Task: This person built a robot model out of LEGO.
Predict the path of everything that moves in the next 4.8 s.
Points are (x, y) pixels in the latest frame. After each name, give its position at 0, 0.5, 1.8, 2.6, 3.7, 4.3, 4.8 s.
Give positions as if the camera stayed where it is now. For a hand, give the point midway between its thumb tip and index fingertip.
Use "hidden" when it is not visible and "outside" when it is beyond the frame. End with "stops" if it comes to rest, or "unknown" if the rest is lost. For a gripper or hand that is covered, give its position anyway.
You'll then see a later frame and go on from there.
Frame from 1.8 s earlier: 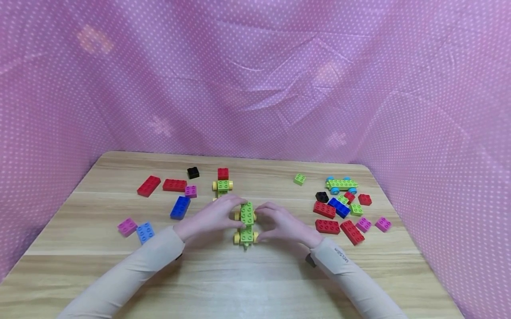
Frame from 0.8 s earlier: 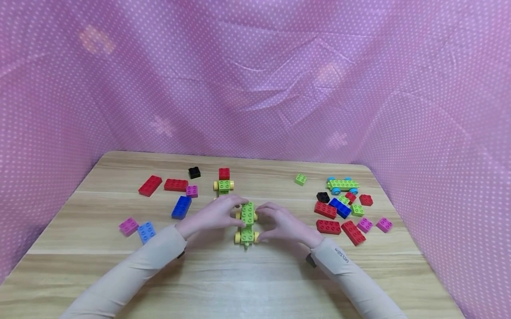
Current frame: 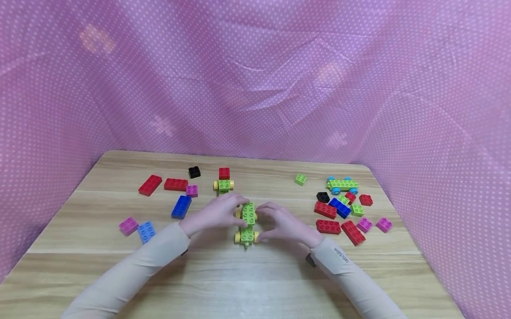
left hand: (245, 213) (245, 213) (243, 212) (245, 212) (244, 212) (237, 218) (235, 225)

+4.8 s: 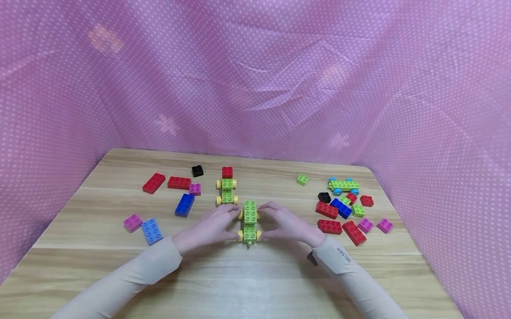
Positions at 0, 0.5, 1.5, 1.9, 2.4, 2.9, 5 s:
small red square brick: (367, 200) (367, 200) (367, 200) (367, 200) (367, 200) (367, 200) (297, 194)
right hand: (254, 224) (258, 221) (326, 176) (351, 183) (363, 197) (365, 202) (293, 194)

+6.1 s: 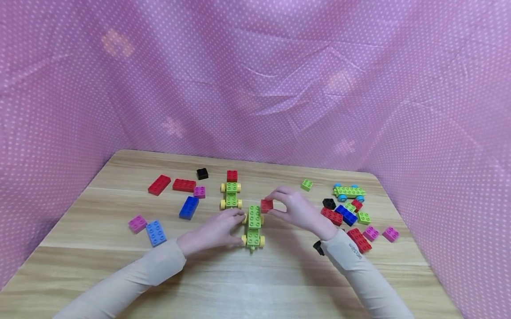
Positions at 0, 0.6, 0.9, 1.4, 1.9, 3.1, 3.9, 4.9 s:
small red square brick: (267, 206) (257, 206) stops
right hand: (263, 206) (255, 207) stops

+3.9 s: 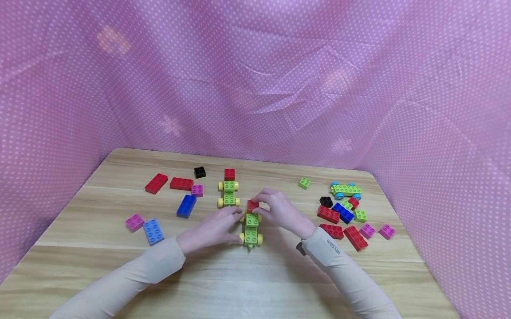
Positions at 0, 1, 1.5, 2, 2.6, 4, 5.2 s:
green LEGO car with yellow wheels: (252, 227) (251, 227) (254, 227) (256, 225) (259, 219) (265, 205) (265, 203)
small red square brick: (252, 205) (253, 205) (257, 205) (260, 204) (263, 199) (267, 185) (268, 183)
long red brick: (332, 231) (332, 231) (332, 231) (332, 231) hidden (329, 231) (315, 232)
left hand: (240, 227) (240, 227) (242, 229) (243, 233) (245, 228) (251, 213) (199, 222)
right hand: (248, 207) (250, 206) (255, 206) (258, 203) (279, 203) (319, 231) (309, 233)

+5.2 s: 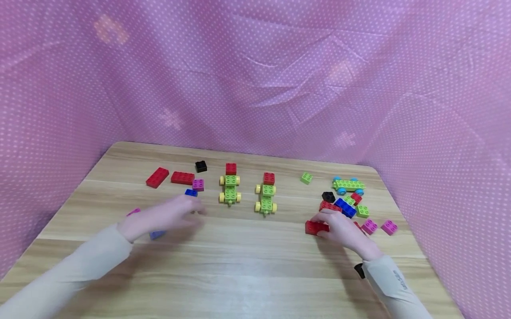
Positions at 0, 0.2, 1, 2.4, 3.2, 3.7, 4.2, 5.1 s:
long red brick: (317, 228) (314, 228) (311, 225) (299, 225) (288, 227) (277, 227) (269, 228) (265, 228)
light blue brick: (157, 232) (156, 232) (176, 227) (215, 231) (246, 232) (251, 231) stops
left hand: (200, 218) (180, 224) (179, 232) (204, 233) (234, 232) (239, 232) stops
right hand: (311, 229) (308, 228) (304, 227) (291, 226) (282, 227) (270, 227) (261, 228) (257, 229)

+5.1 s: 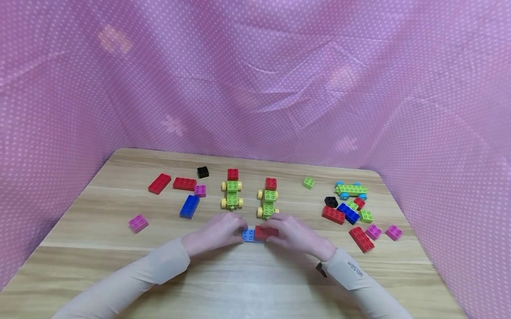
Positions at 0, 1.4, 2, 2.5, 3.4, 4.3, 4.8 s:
long red brick: (184, 183) (184, 183) (184, 183) (185, 184) (186, 184) (185, 176) (202, 198)
left hand: (242, 235) (242, 236) (243, 236) (207, 186) (183, 185) (184, 175) (201, 198)

